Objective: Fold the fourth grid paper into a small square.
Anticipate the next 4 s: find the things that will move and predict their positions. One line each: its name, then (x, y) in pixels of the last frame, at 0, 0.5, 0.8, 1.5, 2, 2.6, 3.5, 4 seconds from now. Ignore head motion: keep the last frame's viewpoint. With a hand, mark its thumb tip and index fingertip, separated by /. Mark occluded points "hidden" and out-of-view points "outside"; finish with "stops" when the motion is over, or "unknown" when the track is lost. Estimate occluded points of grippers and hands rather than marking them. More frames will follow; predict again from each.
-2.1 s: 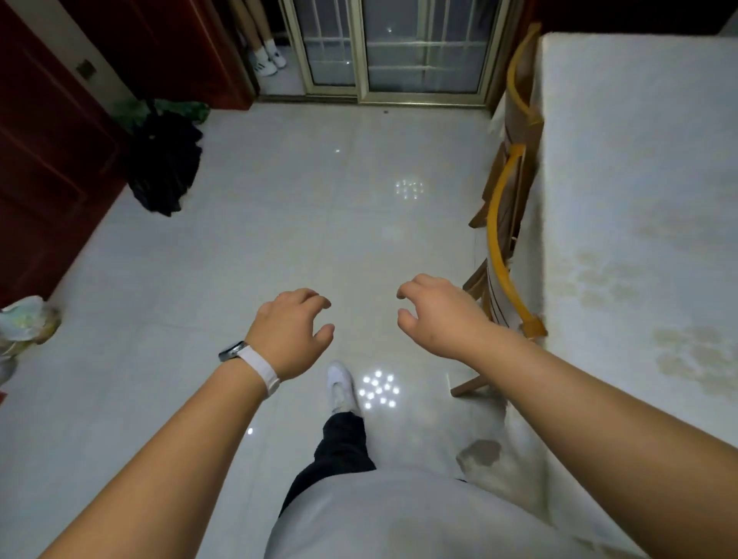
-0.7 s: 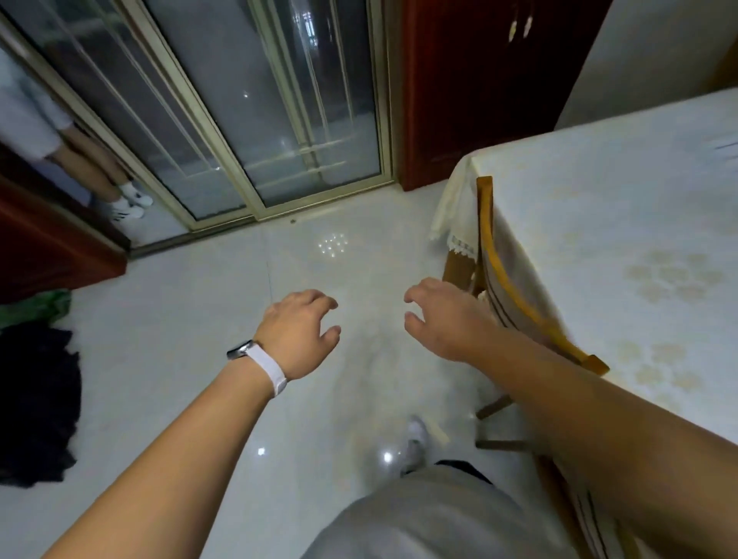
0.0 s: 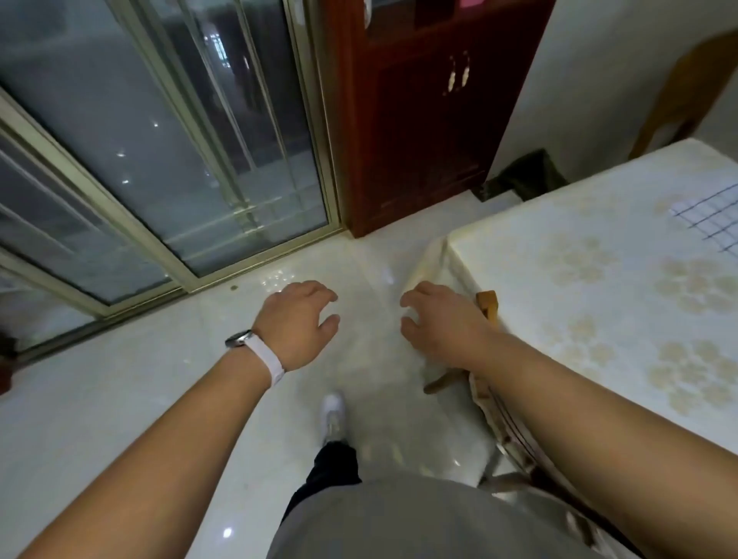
left hand: (336, 317)/(333, 298) (306, 191)/(312, 191) (331, 154)/(335, 159) (445, 70)/(446, 75) (523, 49)/(535, 52) (594, 56)/(608, 62) (729, 111)/outside outside
right hand: (400, 314)/(401, 300) (363, 202)/(372, 196) (382, 170)/(390, 168) (473, 98)/(481, 102) (537, 80)/(547, 87) (598, 94)/(602, 107) (706, 155)/(709, 171) (709, 180)/(708, 196)

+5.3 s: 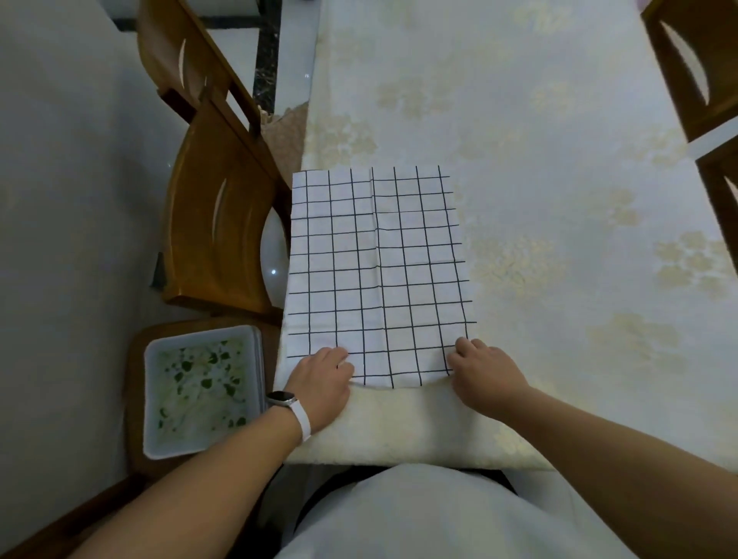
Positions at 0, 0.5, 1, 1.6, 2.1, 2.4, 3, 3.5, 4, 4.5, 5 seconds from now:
white grid-patterned paper sheet: (378, 271) (386, 301) (386, 303) (386, 305) (386, 302) (386, 302) (392, 293) (394, 274) (415, 323) (412, 320) (408, 310)
left hand: (339, 389)/(341, 383) (346, 429)/(344, 423) (346, 334)/(346, 327) (339, 292)/(336, 294) (338, 288)/(337, 292) (331, 294)/(333, 295) (318, 278)/(325, 283) (311, 269)/(315, 264) (309, 300)/(318, 296) (338, 254)/(339, 262) (359, 256)/(365, 248)
right hand: (467, 386)/(467, 378) (477, 430)/(478, 420) (448, 353)/(451, 343) (438, 292)/(436, 285) (438, 297)/(436, 293) (436, 293)/(434, 292) (458, 282)/(455, 279) (498, 269)/(507, 267) (518, 302)/(532, 311) (496, 269)/(483, 259) (463, 262)/(453, 252)

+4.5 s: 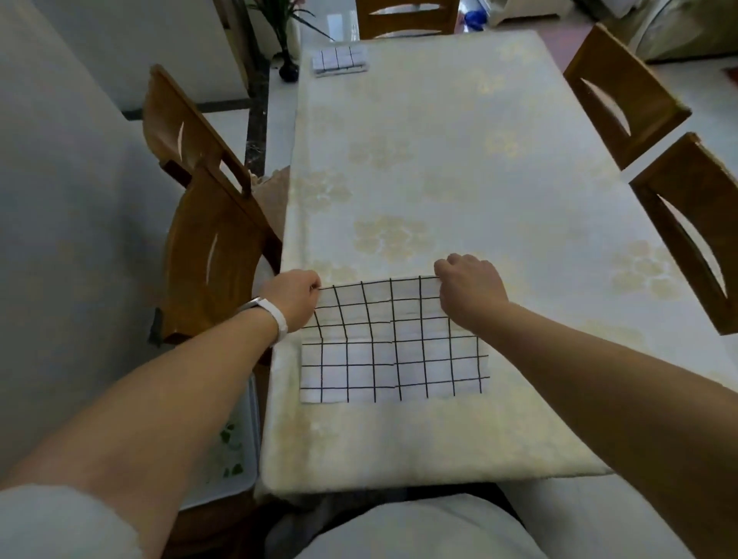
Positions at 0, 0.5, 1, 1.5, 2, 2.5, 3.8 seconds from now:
white grid-patterned paper sheet: (392, 341) (391, 325) (392, 321) (392, 324) (386, 327) (387, 331) (372, 296)
left hand: (316, 282)/(318, 290) (337, 285)/(343, 278) (371, 285)/(385, 282) (370, 280)/(375, 282) (330, 329)/(341, 325) (327, 333)/(335, 332) (304, 262)/(312, 268)
right hand: (454, 282)/(444, 275) (432, 283)/(422, 275) (391, 338)/(398, 335) (392, 344)/(396, 342) (416, 335)/(414, 328) (420, 336)/(420, 331) (423, 259)/(422, 264)

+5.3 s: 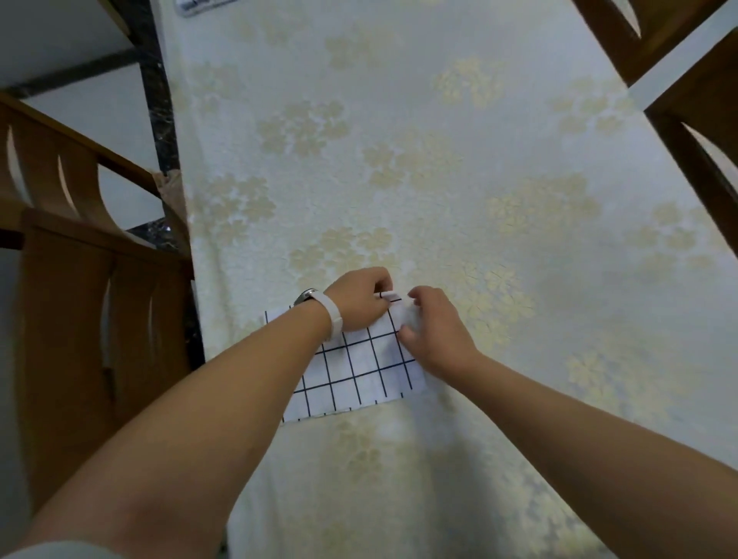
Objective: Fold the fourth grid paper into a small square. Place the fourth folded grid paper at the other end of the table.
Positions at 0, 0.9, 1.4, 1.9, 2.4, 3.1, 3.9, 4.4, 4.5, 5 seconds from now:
white grid-patterned paper sheet: (348, 360) (340, 351) (362, 336) (357, 378) (366, 381) (370, 377) (377, 410) (396, 483) (417, 500) (554, 541)
left hand: (390, 297)/(386, 297) (326, 276)/(318, 280) (309, 279)/(306, 284) (297, 382)/(301, 381) (316, 423)/(307, 415) (347, 357)/(335, 333) (327, 381)/(325, 382) (327, 444)/(331, 428) (342, 462)/(345, 450) (485, 497)/(475, 469)
right hand: (402, 325)/(409, 292) (393, 305)/(399, 307) (396, 276)/(396, 274) (417, 387)/(416, 381) (414, 430)/(413, 406) (388, 356)/(392, 331) (423, 378)/(436, 381) (461, 467)/(457, 459) (487, 481)/(478, 476) (641, 546)/(631, 540)

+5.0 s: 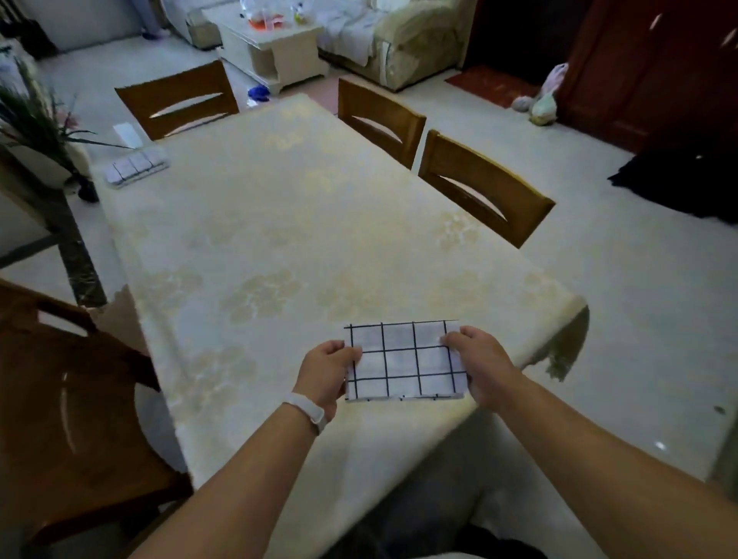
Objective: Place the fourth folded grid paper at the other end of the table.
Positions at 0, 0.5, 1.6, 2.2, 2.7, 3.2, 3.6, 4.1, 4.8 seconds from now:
white grid-patterned paper sheet: (405, 361) (546, 316) (721, 228) (680, 157) (654, 104) (589, 93) (514, 73) (458, 53) (407, 23)
left hand: (360, 351)/(355, 345) (504, 300)/(507, 300) (681, 213)/(680, 212) (642, 152)/(643, 148) (625, 105)/(631, 101) (566, 96)/(566, 98) (491, 76)/(491, 79) (439, 59)/(440, 57) (393, 29)/(394, 26)
right hand: (440, 338)/(437, 340) (585, 311)/(582, 308) outside (715, 152)/(714, 153) (679, 97)/(679, 96) (609, 81)/(605, 83) (533, 63)/(531, 62) (473, 41)/(470, 45) (414, 16)/(415, 15)

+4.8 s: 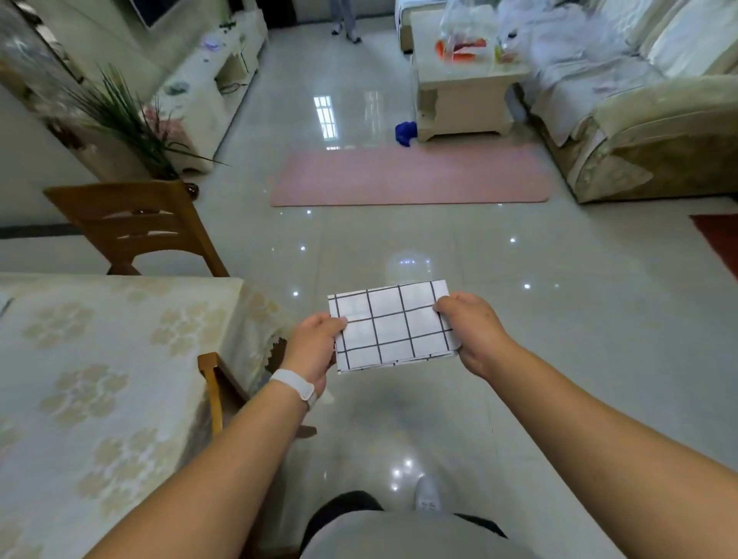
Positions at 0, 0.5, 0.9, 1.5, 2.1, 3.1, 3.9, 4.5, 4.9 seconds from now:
white grid-patterned paper sheet: (392, 325) (347, 240) (295, 174) (249, 141) (207, 102) (77, 98) outside outside outside
left hand: (346, 324)/(346, 325) (312, 243)/(310, 244) (264, 185)/(262, 185) (222, 153)/(222, 155) (185, 112)/(186, 111) (52, 102)/(55, 110) outside outside outside
right hand: (435, 309)/(433, 310) (379, 225)/(375, 223) (317, 154)/(314, 151) (263, 119)/(265, 121) (217, 81)/(217, 88) (87, 83)/(87, 87) outside outside outside

